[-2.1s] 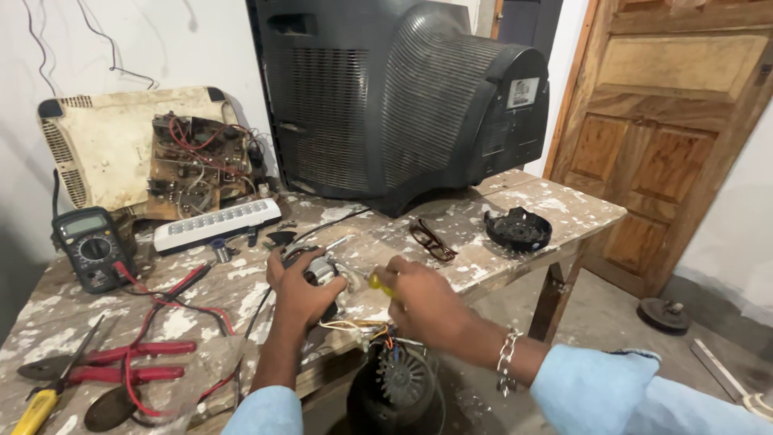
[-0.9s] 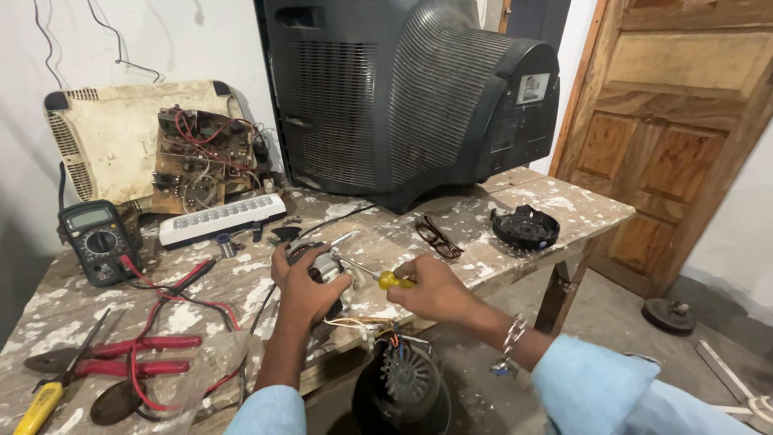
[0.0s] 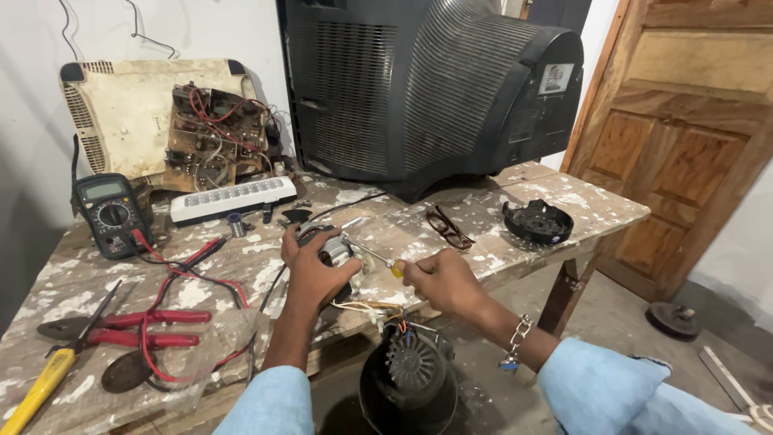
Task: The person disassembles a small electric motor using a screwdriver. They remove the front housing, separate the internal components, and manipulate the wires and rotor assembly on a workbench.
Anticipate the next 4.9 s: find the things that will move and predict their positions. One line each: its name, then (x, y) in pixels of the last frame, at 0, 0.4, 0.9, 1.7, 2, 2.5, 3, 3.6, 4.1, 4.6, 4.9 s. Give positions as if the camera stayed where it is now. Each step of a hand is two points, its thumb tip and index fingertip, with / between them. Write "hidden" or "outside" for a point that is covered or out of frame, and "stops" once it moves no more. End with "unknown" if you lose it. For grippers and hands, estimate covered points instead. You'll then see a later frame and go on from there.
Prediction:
right hand: (400, 266)/(410, 285) (410, 280)/(416, 256) (408, 277)/(407, 260) (411, 290)/(414, 261) (413, 290)/(415, 263) (404, 266)/(396, 277) (418, 291)/(392, 263) (415, 290)/(416, 266) (401, 264)/(396, 293) (426, 286)/(419, 264) (418, 289)/(410, 257)

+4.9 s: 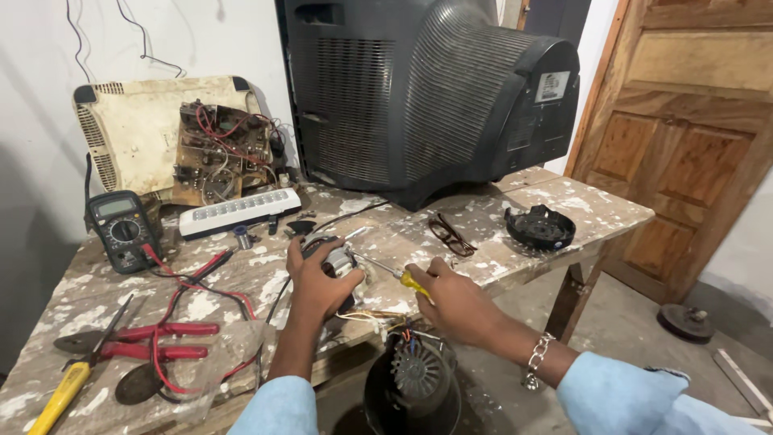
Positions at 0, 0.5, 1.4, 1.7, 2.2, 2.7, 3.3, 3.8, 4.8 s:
left hand: (359, 274)/(341, 241) (359, 275)/(341, 241) (361, 274)/(341, 241) (359, 275)/(341, 241) (361, 273)/(342, 240) (359, 274)/(340, 242) (338, 227)/(329, 222) (337, 225)/(336, 227) (324, 219)/(322, 222)
right hand: (421, 297)/(413, 266) (414, 282)/(408, 292) (413, 279)/(406, 256) (400, 285)/(405, 315) (391, 283)/(412, 284) (414, 307)/(417, 289) (410, 284)/(402, 290) (411, 286)/(407, 289) (409, 312)/(403, 279)

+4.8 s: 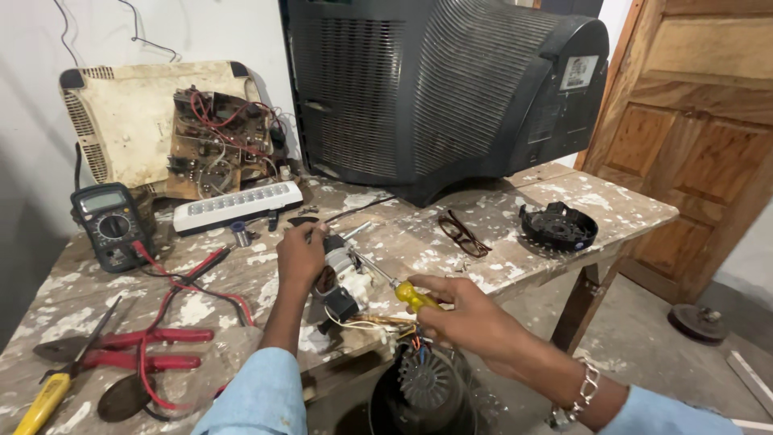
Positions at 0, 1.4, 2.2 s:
left hand: (327, 216)/(325, 219) (328, 215)/(326, 220) (343, 255)/(349, 256)
right hand: (420, 320)/(413, 282) (439, 307)/(409, 272) (418, 311)/(415, 276)

